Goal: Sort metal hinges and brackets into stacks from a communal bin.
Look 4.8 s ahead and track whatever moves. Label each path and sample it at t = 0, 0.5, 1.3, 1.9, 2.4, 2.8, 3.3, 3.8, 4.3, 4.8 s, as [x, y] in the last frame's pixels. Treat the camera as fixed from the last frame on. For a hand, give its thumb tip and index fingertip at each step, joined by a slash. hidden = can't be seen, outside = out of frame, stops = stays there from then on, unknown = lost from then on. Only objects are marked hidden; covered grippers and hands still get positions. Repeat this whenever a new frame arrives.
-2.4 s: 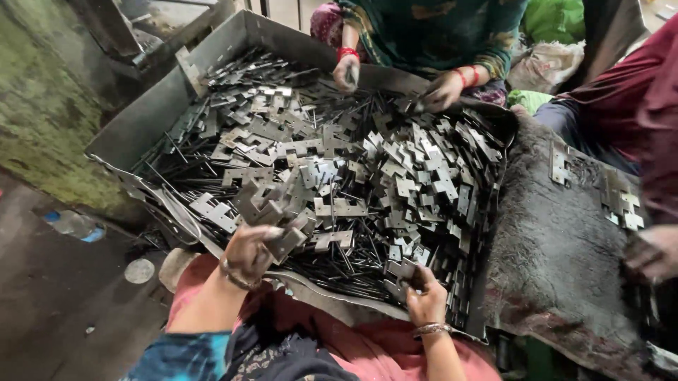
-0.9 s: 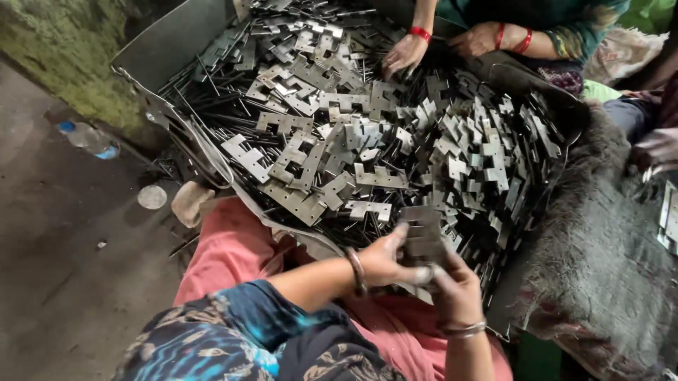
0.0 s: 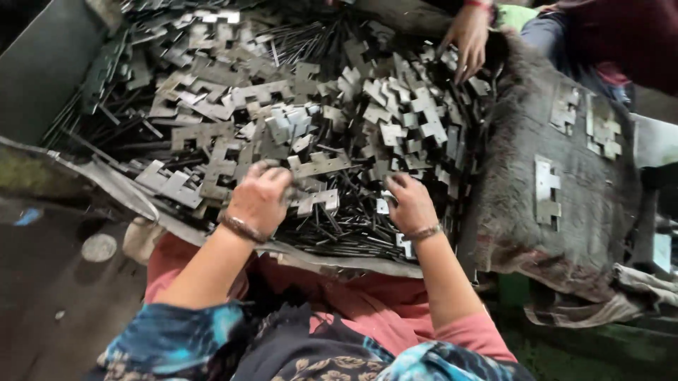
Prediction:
steel hinge leaf: hidden [287, 209] [329, 216] [331, 216] [440, 206] [536, 193] [533, 200] stops
steel hinge leaf: hidden [383, 137] [400, 223] [400, 209] [454, 205] [545, 198] stops
steel hinge leaf: hidden hidden hidden hidden hidden [278, 193] [262, 209] [219, 169] [433, 236] [322, 236]
left hand: [282, 187]/[286, 180] [257, 211]/[264, 200] [340, 238]/[339, 234] [317, 193]/[324, 184] [318, 251]/[322, 216] [273, 225]/[255, 193] [258, 224]/[245, 195] [229, 197]/[217, 158] [252, 199]/[261, 191] [317, 222]/[331, 210]
right hand: [388, 198]/[386, 177] [393, 152]/[393, 136] [421, 234]/[424, 223] [409, 236]/[417, 221] [465, 232]/[463, 213] [522, 213]/[525, 199] [394, 257]/[390, 236] [406, 232]/[408, 224] [452, 211]/[448, 213] [370, 226]/[371, 203]

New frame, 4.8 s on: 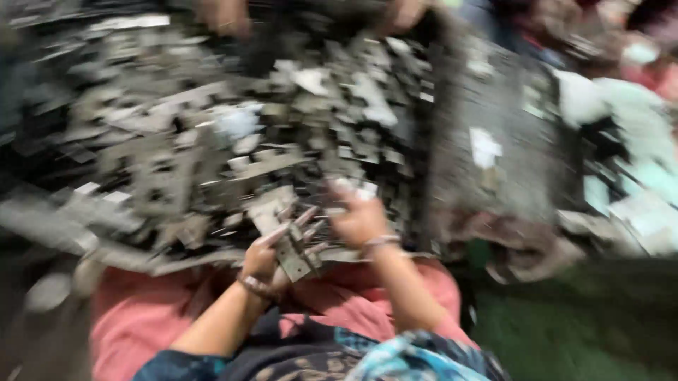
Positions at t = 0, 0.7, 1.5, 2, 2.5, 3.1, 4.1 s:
steel hinge leaf: [284, 231] [526, 172] stops
steel hinge leaf: hidden hidden [261, 209] [258, 206] [238, 181] [398, 214] [569, 190]
left hand: [281, 217]/[295, 203] [254, 229]/[258, 205] [261, 215]/[246, 194] [260, 221]/[247, 198] [256, 171]/[259, 161] [253, 171]/[254, 163] [234, 203]/[252, 168]
right hand: [336, 214]/[334, 190] [516, 181]/[522, 159] [377, 238]/[376, 236] [398, 220]/[399, 218] [388, 212]/[386, 200] [398, 207]/[407, 192] [549, 215]/[565, 202]

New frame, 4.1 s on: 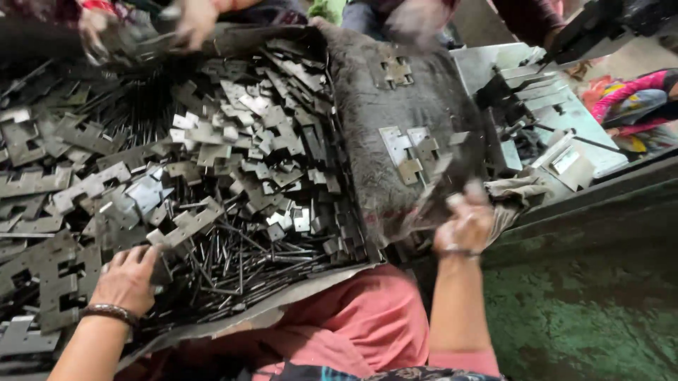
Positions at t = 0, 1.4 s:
steel hinge leaf: [450, 175] [436, 174]
left hand: [150, 287]/[159, 243] [181, 288]/[187, 278]
right hand: [452, 197]/[460, 181] [311, 237]/[303, 227]

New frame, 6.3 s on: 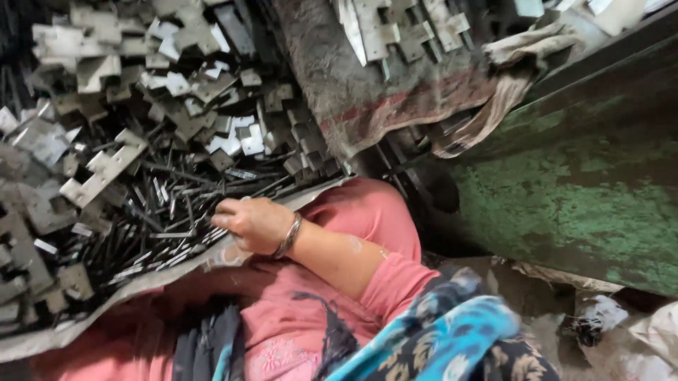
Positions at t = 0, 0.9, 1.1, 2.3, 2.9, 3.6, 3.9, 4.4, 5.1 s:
steel hinge leaf: hidden hidden hidden [172, 176] [219, 170] [292, 60] [287, 33] [309, 36] [309, 36]
steel hinge leaf: hidden hidden hidden [117, 223] [217, 172] [290, 63] [285, 35] [309, 38] [309, 38]
steel hinge leaf: hidden hidden hidden [105, 179] [105, 179] [105, 179] [104, 187] [102, 199] [112, 234]
steel hinge leaf: hidden hidden hidden hidden [96, 169] [96, 169] [96, 169] [120, 151] [92, 229]
left hand: outside [100, 212]/[70, 175] [101, 198]/[96, 169] [141, 216]/[154, 191] [134, 201]/[134, 188] [139, 184]/[92, 166] [113, 204]/[93, 182] [108, 209]/[104, 201] [102, 213]/[102, 186]
right hand: [237, 236]/[215, 221] [233, 204]/[220, 187] [241, 159]/[233, 143] [237, 156]/[239, 138] [262, 163]/[252, 144] [311, 65]/[308, 33] [300, 54]/[279, 16] [209, 148]/[183, 137] [173, 183]/[155, 141]

